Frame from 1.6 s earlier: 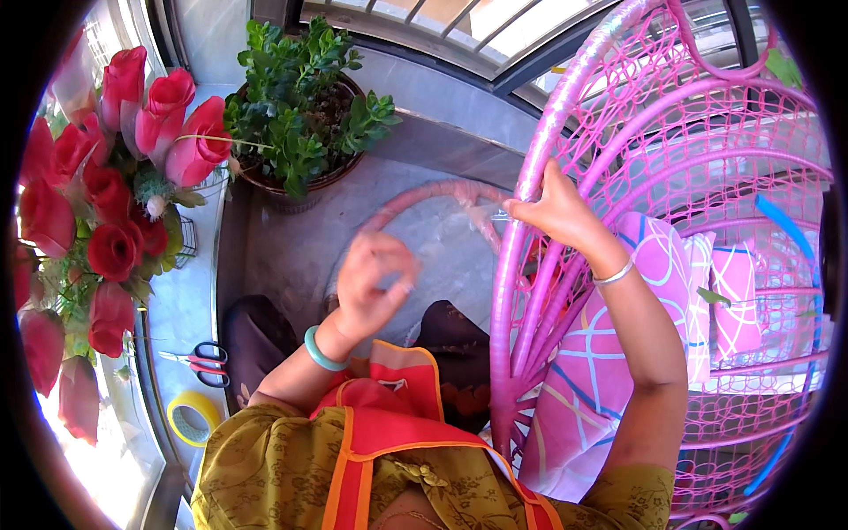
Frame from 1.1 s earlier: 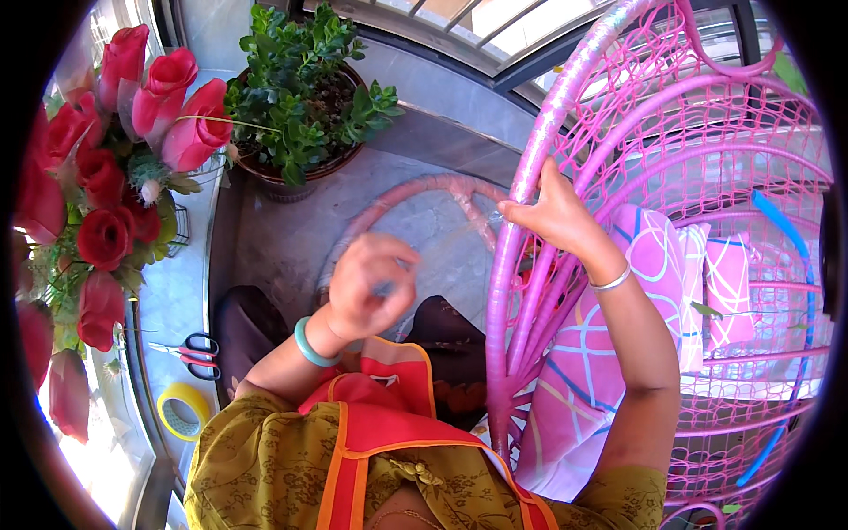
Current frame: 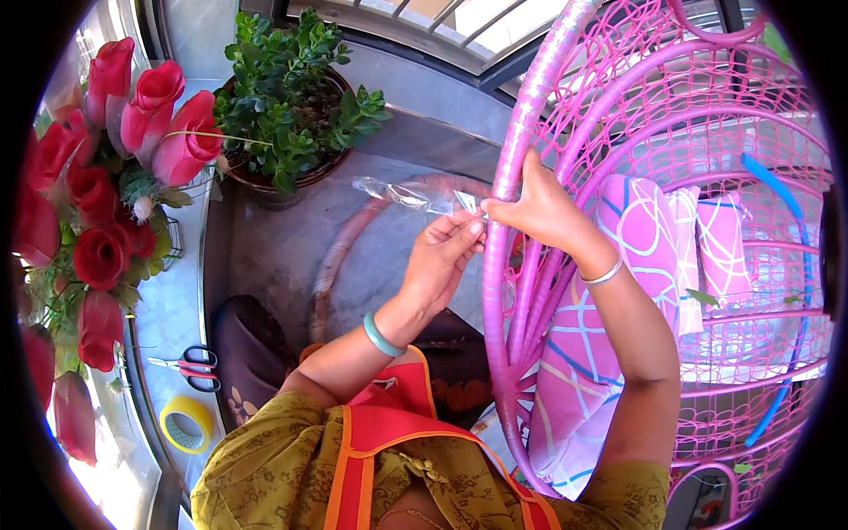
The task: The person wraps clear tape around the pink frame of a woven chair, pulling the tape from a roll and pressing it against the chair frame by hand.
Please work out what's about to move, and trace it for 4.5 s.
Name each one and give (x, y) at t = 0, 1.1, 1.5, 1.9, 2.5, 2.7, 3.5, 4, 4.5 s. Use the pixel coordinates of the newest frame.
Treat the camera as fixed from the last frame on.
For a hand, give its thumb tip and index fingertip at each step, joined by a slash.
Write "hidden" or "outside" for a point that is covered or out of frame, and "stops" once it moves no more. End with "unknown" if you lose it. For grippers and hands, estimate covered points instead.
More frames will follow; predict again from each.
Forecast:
pink woven hanging chair: (662, 238) (660, 224) (658, 230) (659, 241) (655, 254) (654, 252) (651, 244) (653, 236) (653, 251)
strip of clear tape: (417, 197) (437, 194) (428, 202) (440, 220) (423, 212) (426, 221) (421, 239) (422, 207) (476, 241)
left hand: (475, 225)/(479, 214) (487, 207)/(486, 192) (480, 223)/(480, 204) (481, 236)/(487, 233) (476, 229)/(482, 230) (476, 233)/(477, 236) (458, 231)/(473, 225) (464, 216)/(472, 218) (462, 265)/(466, 262)
right hand: (488, 202)/(509, 159) (487, 184)/(507, 145) (483, 197)/(503, 152) (487, 212)/(507, 160) (486, 211)/(511, 162) (484, 208)/(509, 159) (481, 201)/(502, 150) (483, 194)/(505, 143) (490, 204)/(511, 155)

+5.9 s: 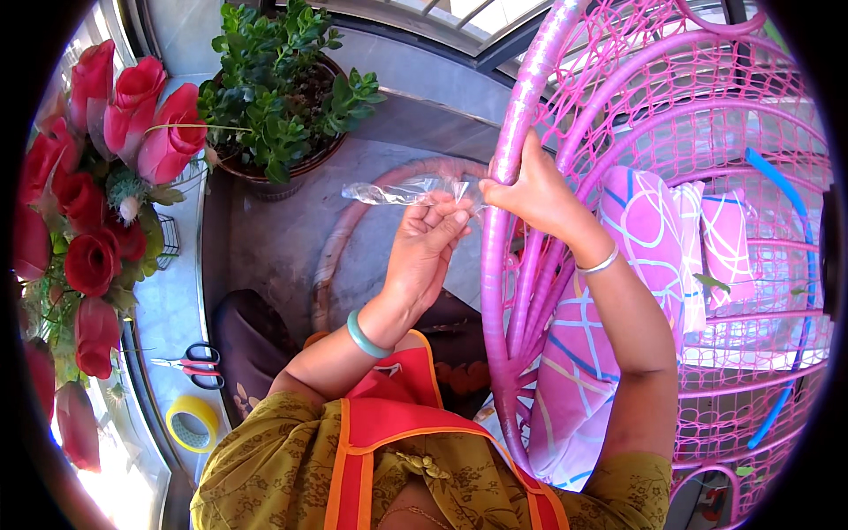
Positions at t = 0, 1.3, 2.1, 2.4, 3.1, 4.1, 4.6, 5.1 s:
pink woven hanging chair: (660, 242) (655, 220) (641, 207) stops
strip of clear tape: (413, 195) (427, 202) (418, 205) (431, 205) (416, 196) (420, 226) (410, 207) (382, 197)
left hand: (457, 211)/(450, 195) (450, 219)/(432, 175) (441, 226)/(423, 179) (446, 227)/(443, 196) (424, 210)/(435, 207) (424, 230)/(436, 218) (415, 219)/(434, 206) (414, 215)/(426, 208)
right hand: (482, 182)/(506, 132) (516, 136)/(521, 117) (427, 191)/(433, 185) (433, 186)/(439, 179) (423, 175)/(426, 173) (427, 196)/(431, 188) (426, 185)/(429, 179) (424, 185)/(429, 180)

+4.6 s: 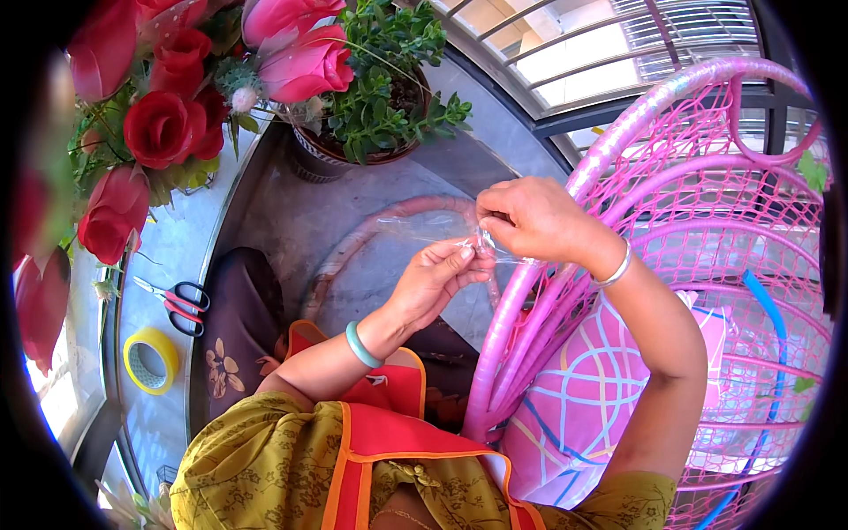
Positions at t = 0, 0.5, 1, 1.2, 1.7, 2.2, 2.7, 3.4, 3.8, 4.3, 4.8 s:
strip of clear tape: (466, 236) (448, 217) (466, 235) (465, 230) (477, 258) (472, 246) (463, 238) (470, 244) (453, 237) (459, 230) (467, 235)
left hand: (465, 248)/(484, 243) (470, 244)/(480, 242) (470, 241)/(476, 243) (467, 239)/(467, 241) (462, 267)/(467, 256) (455, 251)/(468, 240) (452, 252)/(452, 253) (449, 250)/(454, 252) (440, 253)/(448, 256) (441, 247)/(453, 241) (446, 247)/(451, 246)

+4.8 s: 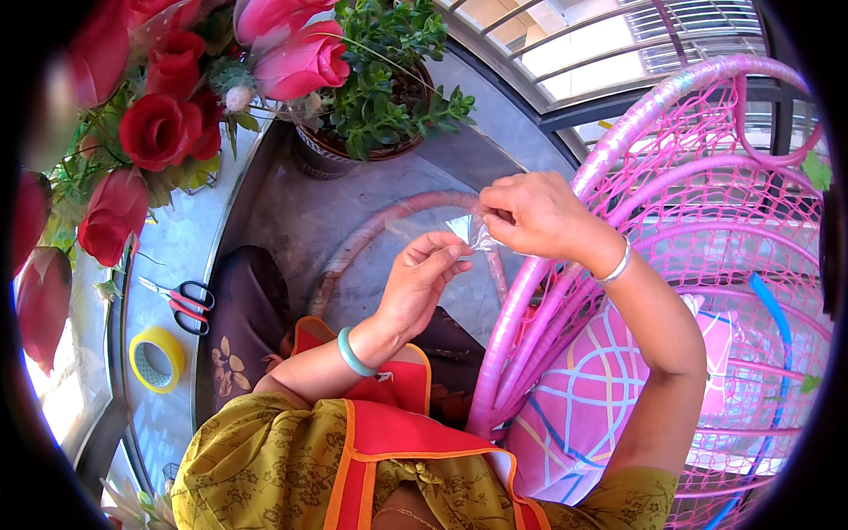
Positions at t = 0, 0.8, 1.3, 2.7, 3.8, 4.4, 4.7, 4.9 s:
strip of clear tape: (474, 235) (458, 236) (449, 243) (446, 230) (440, 234) (437, 237) (440, 237) (434, 229)
left hand: (453, 247)/(458, 246) (438, 239)/(444, 241) (434, 244)/(440, 244) (427, 227)/(434, 226) (410, 232)/(427, 219) (414, 230)/(425, 231) stops
right hand: (494, 218)/(497, 213) (481, 203)/(492, 211) (435, 220)/(449, 218) (444, 211)/(452, 207) (443, 211)/(450, 208) (442, 216)/(450, 213) (442, 211)/(450, 208) (448, 207)/(454, 208)

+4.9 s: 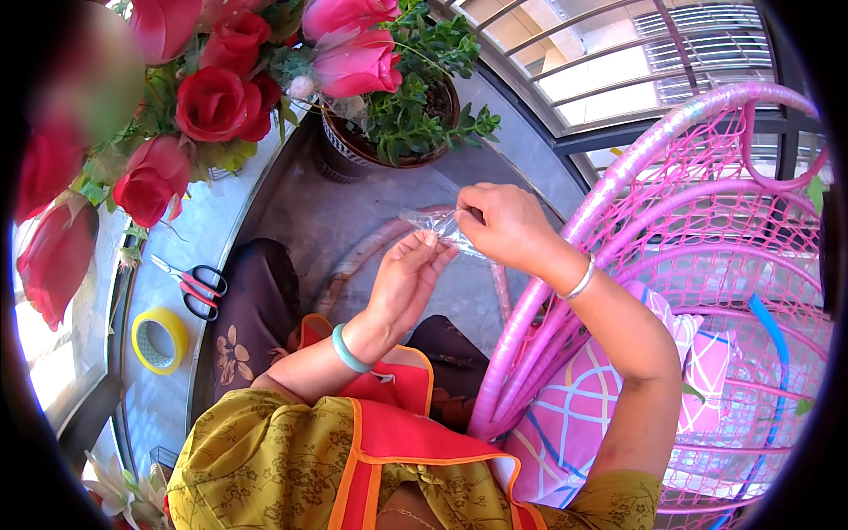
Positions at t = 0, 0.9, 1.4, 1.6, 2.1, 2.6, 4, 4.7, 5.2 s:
strip of clear tape: (450, 233) (453, 242) (434, 250) (446, 259) (442, 247) (436, 240) (430, 255) stops
left hand: (431, 235)/(439, 234) (426, 239)/(435, 234) (425, 261)/(437, 261) (409, 257)/(422, 254) (420, 243)/(424, 236) (412, 245)/(417, 241) (394, 239)/(407, 239) (395, 243)/(406, 244) (400, 246)/(411, 244)
right hand: (465, 213)/(470, 215) (432, 216)/(440, 220) (432, 227)/(442, 228) (437, 231)/(444, 232) (433, 218)/(439, 220) (432, 214)/(438, 214) (424, 227)/(430, 231) (405, 227)/(417, 229) (409, 233)/(425, 233)

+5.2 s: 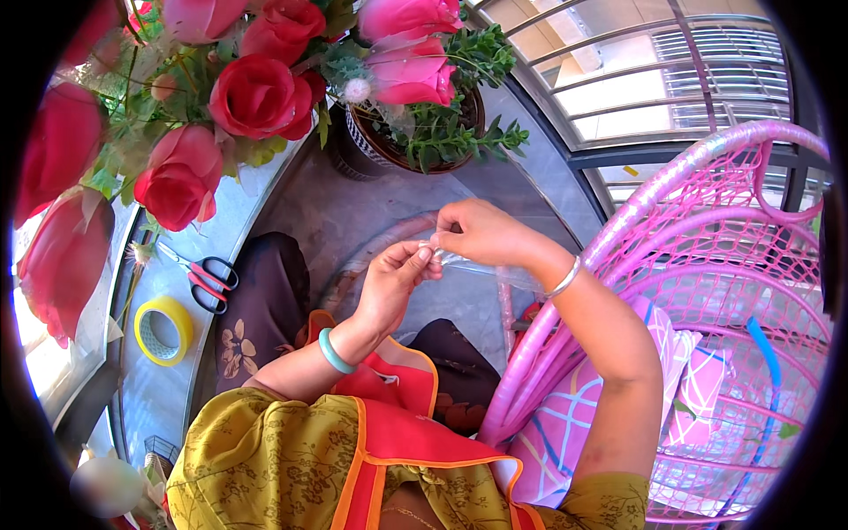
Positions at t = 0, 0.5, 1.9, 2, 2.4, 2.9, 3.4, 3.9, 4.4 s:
pink woven hanging chair: (674, 326) (674, 326) (674, 326) (674, 326) (674, 326) (633, 372) (602, 385) (600, 374) (598, 359)
strip of clear tape: (457, 262) (444, 250) (465, 285) (472, 288) (459, 302) (449, 292) (446, 270) (441, 243) hidden
left hand: (422, 250)/(434, 249) (425, 248)/(436, 244) (421, 260)/(426, 269) (420, 260)/(425, 270) (410, 264)/(415, 277) (411, 265)/(413, 277) (426, 248)/(423, 262) (436, 233)/(437, 243) (480, 254)/(481, 257)
right hand: (434, 238)/(448, 239) (438, 229)/(450, 226) (444, 237)/(459, 231) (505, 217)/(512, 210) (551, 373)/(558, 377) (478, 373)/(504, 374) (479, 377)/(499, 371) (492, 373)/(503, 357) (500, 370)/(505, 361)

